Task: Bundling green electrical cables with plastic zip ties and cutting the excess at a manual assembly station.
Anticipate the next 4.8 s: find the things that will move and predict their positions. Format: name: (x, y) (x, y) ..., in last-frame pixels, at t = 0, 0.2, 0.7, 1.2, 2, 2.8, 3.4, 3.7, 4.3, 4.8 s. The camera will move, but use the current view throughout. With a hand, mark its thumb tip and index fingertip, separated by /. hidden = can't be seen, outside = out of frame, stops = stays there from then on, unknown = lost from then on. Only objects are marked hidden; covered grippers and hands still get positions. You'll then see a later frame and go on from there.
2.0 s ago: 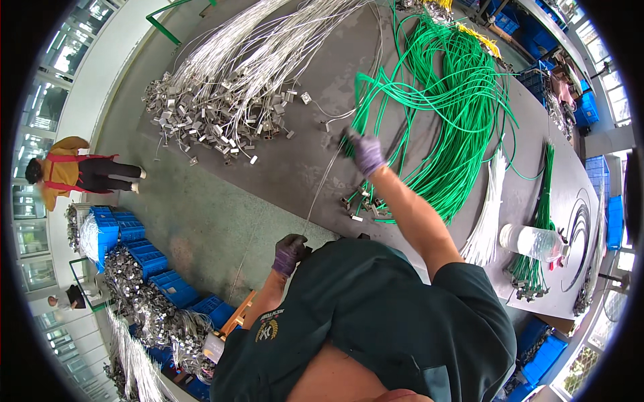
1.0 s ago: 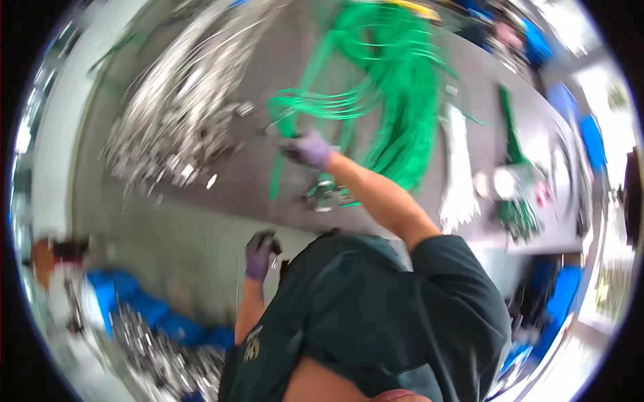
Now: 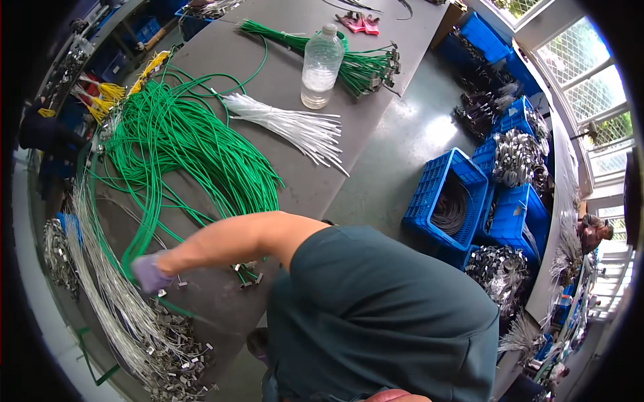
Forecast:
bunch of green cable sleeves: (153, 206) (140, 202) (135, 214) (136, 204) (131, 233) (137, 245) (145, 250) (142, 250) (149, 247) (147, 244)
silver wires with metal terminals: (196, 318) (192, 315) (192, 326) (222, 308) (220, 303) (232, 303) (221, 302) (215, 304) (216, 297) (228, 296)
right hand: (157, 294)/(161, 291) (143, 291)/(146, 282) (148, 297)/(153, 291) (189, 279)/(192, 273) (176, 261)/(174, 266) (191, 278)/(201, 272) (205, 287)/(215, 283) (198, 282)/(208, 279) (213, 279)/(221, 277) (215, 277)/(224, 276)

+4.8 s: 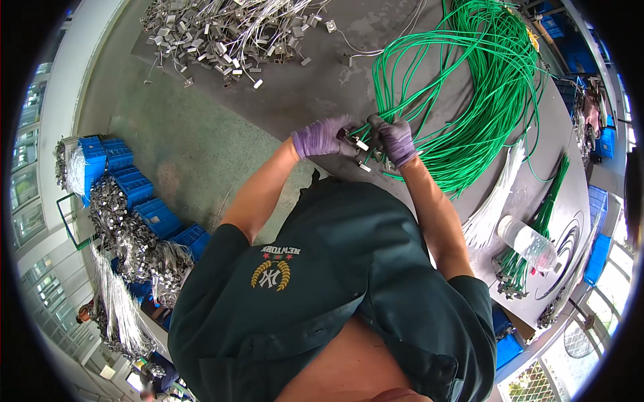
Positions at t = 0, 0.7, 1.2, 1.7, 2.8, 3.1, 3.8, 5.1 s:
bunch of green cable sleeves: (423, 38) (557, 121) (520, 150) (472, 87) (411, 71) (408, 77) (433, 53) (438, 76)
silver wires with metal terminals: (352, 133) (371, 130) (362, 135) (362, 135) hidden hidden hidden hidden
silver wires with metal terminals: (401, 35) (401, 35) (408, 24) (380, 1) (326, 79) (330, 135) (359, 235) (403, 291)
left hand: (358, 147)/(363, 131) (375, 136)/(364, 114) (351, 62)/(352, 55) (370, 61)/(375, 53) (343, 150)/(345, 141) (347, 176)/(349, 169) (312, 287)/(309, 282) (329, 240)/(331, 239)
right hand: (374, 117)/(373, 127) (610, 225)/(612, 226) (459, 145)/(450, 148) (401, 90)/(393, 83) (336, 81)/(333, 81) (333, 103)/(333, 103) (364, 50)/(360, 51) (385, 85)/(378, 86)

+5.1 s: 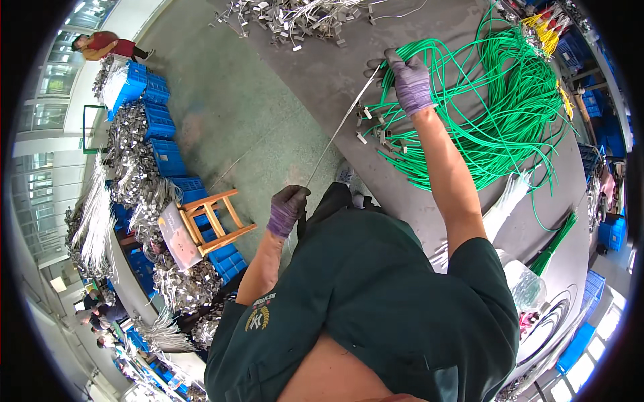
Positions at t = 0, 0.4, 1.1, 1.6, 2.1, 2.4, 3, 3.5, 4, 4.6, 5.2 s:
bunch of green cable sleeves: (438, 55) (435, 58) (429, 60) (408, 93) (450, 56) (445, 77) (439, 53) (434, 43) (403, 67) (417, 53) (419, 58)
silver wires with metal terminals: (332, 139) (330, 141) (331, 141) (315, 176) (333, 147) (327, 164) (336, 134) (332, 139) (314, 158) (320, 144) (331, 152)
left hand: (305, 192)/(308, 195) (302, 193)/(306, 196) (304, 193)/(307, 194) (302, 198)/(304, 202) (306, 188)/(309, 191) (313, 186)/(316, 187) (315, 175)/(318, 179) (314, 180)/(318, 183) (304, 177)/(306, 182) (312, 161)/(315, 171) (325, 171)/(322, 182)
right hand: (389, 51)/(386, 55) (386, 55)/(385, 59) (379, 68)/(377, 72) (333, 140)/(335, 142) (364, 107)/(365, 107) (339, 136)/(341, 141) (373, 70)/(377, 83) (366, 74)/(376, 82) (352, 113)/(354, 113) (363, 94)/(371, 96) (366, 103)/(371, 111)

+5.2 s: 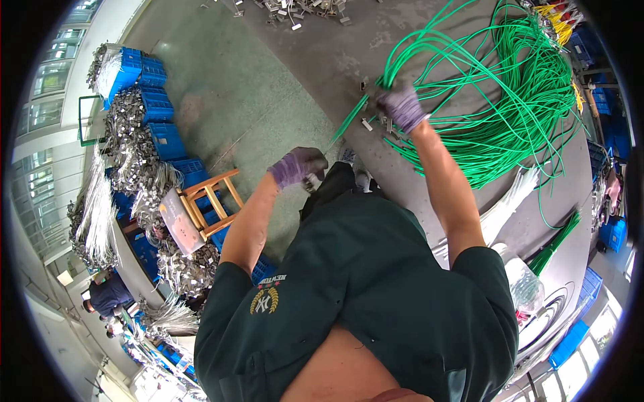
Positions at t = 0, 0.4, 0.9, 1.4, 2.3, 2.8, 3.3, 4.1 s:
bunch of green cable sleeves: (433, 42) (433, 54) (421, 62) (443, 66) (562, 88) (524, 65) (505, 66) (465, 49)
silver wires with metal terminals: (334, 141) (322, 143) (316, 132) (348, 111) (368, 74) hidden hidden hidden
silver wires with metal terminals: hidden hidden hidden hidden outside outside (413, 11) (361, 13)
left hand: (328, 159)/(324, 170) (312, 145)/(319, 154) (309, 133)/(312, 133) (340, 95)/(342, 94) (393, 5)/outside outside (395, 36)/(393, 37) (343, 71)/(335, 68)
right hand: (373, 88)/(377, 96) (356, 98)/(358, 107) (346, 100)/(344, 110) (368, 101)/(367, 106) (560, 127)/(531, 132) (533, 127)/(508, 135) (501, 110)/(484, 116) (386, 61)/(393, 62)

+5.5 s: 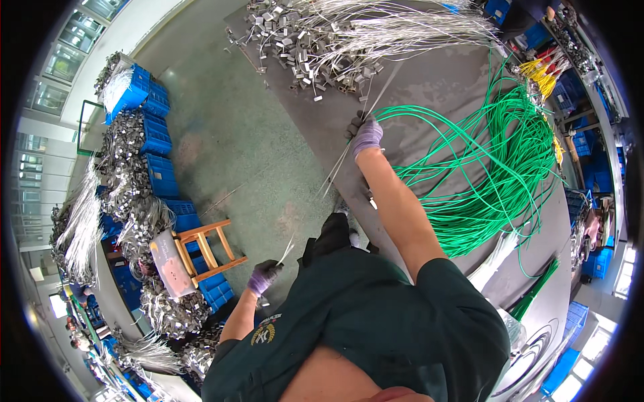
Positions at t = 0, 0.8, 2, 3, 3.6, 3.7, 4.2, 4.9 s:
bunch of green cable sleeves: (428, 116) (419, 117) (437, 105) (439, 104) (407, 130) (406, 131) (425, 109) (395, 127)
silver wires with metal terminals: (334, 171) (335, 171) (339, 170) (342, 176) (326, 204) (326, 203) (334, 184) (313, 197)
left hand: (282, 264)/(284, 262) (311, 215)/(316, 218) (324, 207)/(327, 209) (326, 209)/(327, 213) (325, 200)/(326, 205) (326, 201)/(327, 206) (320, 213)/(322, 215) (306, 211)/(310, 215)
right hand: (363, 113)/(357, 115) (365, 109)/(358, 112) (379, 129)/(382, 128) (383, 116)/(377, 119) (329, 185)/(333, 191) (333, 178)/(338, 185) (362, 142)/(365, 147) (341, 153)/(350, 155)

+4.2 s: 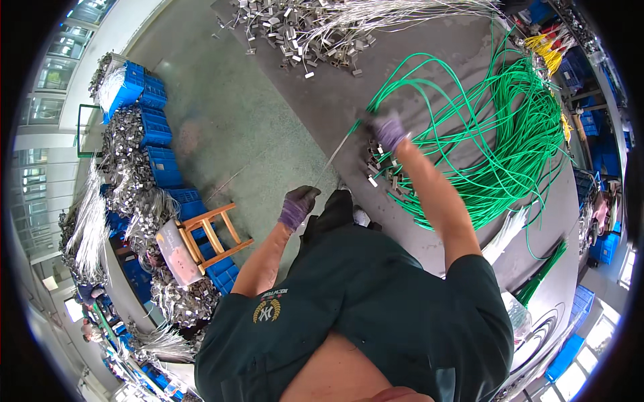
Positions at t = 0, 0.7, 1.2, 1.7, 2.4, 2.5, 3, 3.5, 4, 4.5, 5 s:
bunch of green cable sleeves: (423, 80) (391, 100) (419, 83) (446, 38) (453, 43) (449, 61) (441, 64) (441, 78) (450, 69) (433, 81) (431, 79)
silver wires with metal terminals: (330, 163) (309, 177) (320, 163) (341, 132) (355, 127) (354, 134) (353, 134) (356, 138) (357, 132) (348, 147) (350, 138)
left hand: (318, 193)/(320, 195) (302, 192)/(307, 196) (302, 192)/(304, 197) (307, 186)/(310, 188) (321, 177)/(325, 176) (321, 179)/(324, 178) (330, 165)/(335, 167) (334, 159)/(336, 165) (337, 164)/(337, 169) (338, 142)/(339, 150) (334, 151)/(334, 161)
right hand: (357, 118)/(360, 122) (334, 130)/(344, 132) (355, 107)/(358, 119) (392, 60)/(394, 73) (414, 58)/(408, 63) (405, 77)/(401, 82) (390, 91)/(385, 93) (379, 110)/(378, 115) (398, 96)/(397, 106) (375, 112)/(375, 123) (377, 109)/(377, 120)

